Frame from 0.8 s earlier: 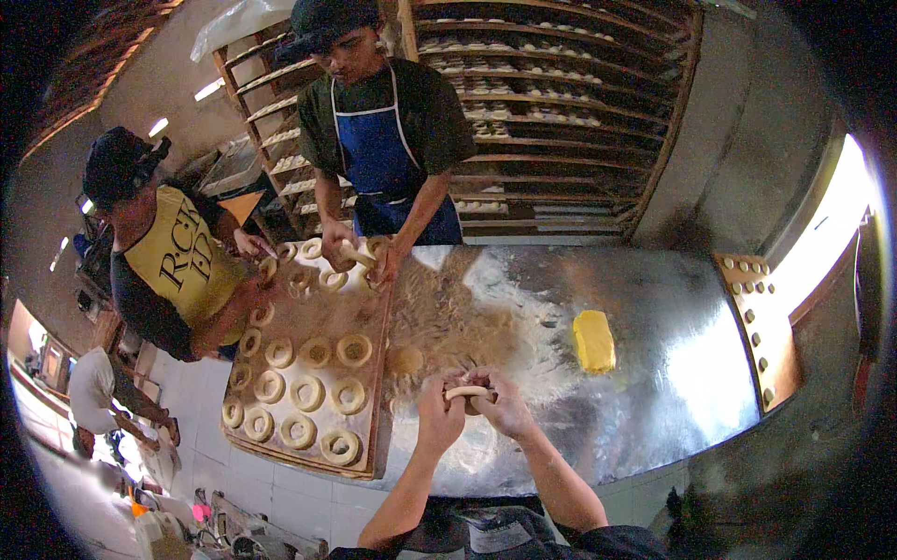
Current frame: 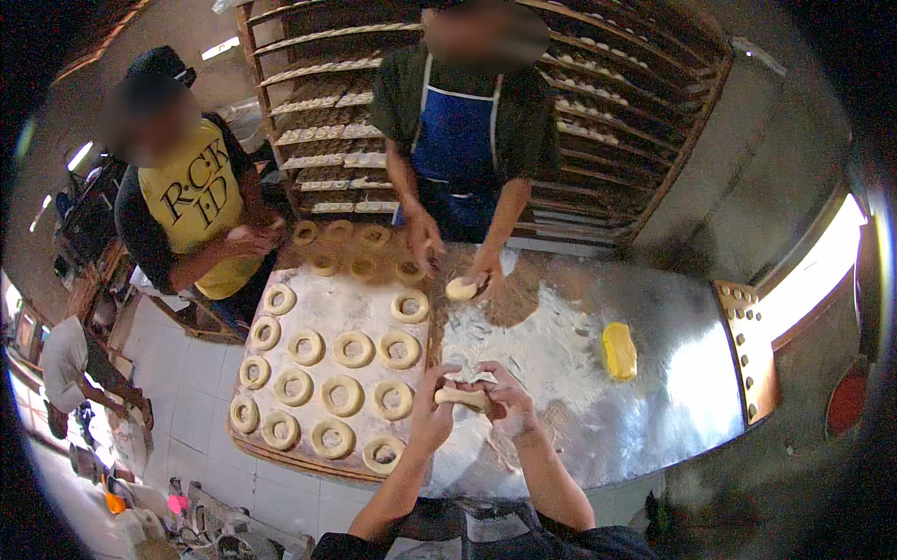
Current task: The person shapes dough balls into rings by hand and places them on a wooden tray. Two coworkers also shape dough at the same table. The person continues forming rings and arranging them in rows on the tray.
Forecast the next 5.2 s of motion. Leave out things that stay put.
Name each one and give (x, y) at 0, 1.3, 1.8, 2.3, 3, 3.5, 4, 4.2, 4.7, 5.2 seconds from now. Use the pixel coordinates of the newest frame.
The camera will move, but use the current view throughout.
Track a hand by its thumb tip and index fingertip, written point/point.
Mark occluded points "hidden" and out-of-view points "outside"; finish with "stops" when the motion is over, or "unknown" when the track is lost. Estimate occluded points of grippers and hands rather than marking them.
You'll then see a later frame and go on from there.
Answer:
dough ring: (462, 399) hidden hidden (369, 299) (365, 306) stops
left hand: (449, 401)/(451, 368) (378, 305)/(377, 302) (374, 266)/(364, 265) (363, 309)/(350, 283) (294, 387)/(288, 376) (306, 531)/(303, 530) outside outside (365, 538)/(363, 536) (319, 486)/(314, 476)
right hand: (495, 389)/(477, 371) (379, 288)/(376, 284) (369, 256)/(392, 252) (379, 314)/(393, 278) (484, 405)/(492, 383) (570, 481)/(569, 470) (548, 521)/(541, 523) (539, 529)/(535, 530) (527, 516)/(528, 515) (441, 507)/(439, 506)

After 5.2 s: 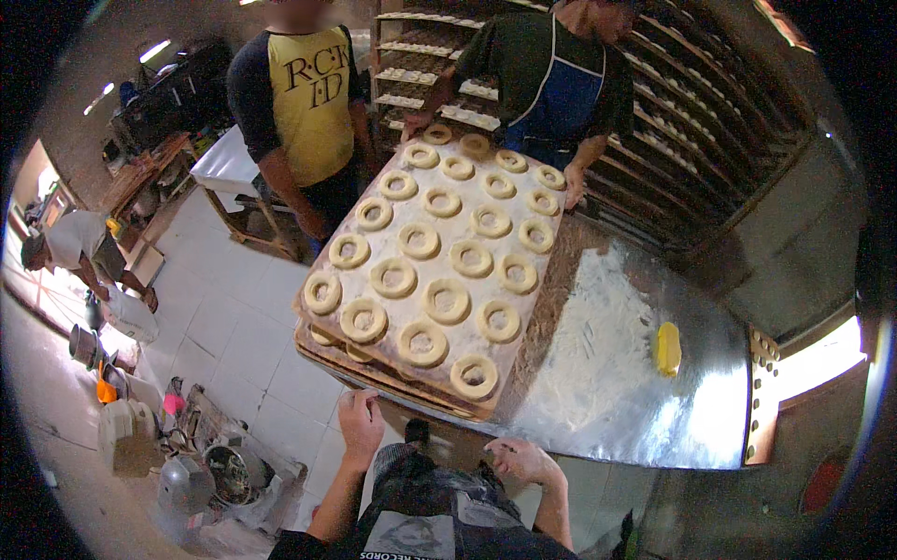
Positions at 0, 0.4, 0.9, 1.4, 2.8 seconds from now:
round dough piece: hidden (422, 361) (545, 349) (558, 365) hidden
round dough piece: hidden (471, 377) (567, 364) (569, 373) hidden
left hand: (373, 403)/(372, 392) (418, 368)/(406, 353) (549, 352)/(545, 335) (557, 375)/(553, 359) (549, 357)/(547, 348)
right hand: (496, 449)/(490, 449) (479, 383)/(490, 368) (562, 364)/(569, 357) (571, 372)/(574, 356) (586, 357)/(575, 340)

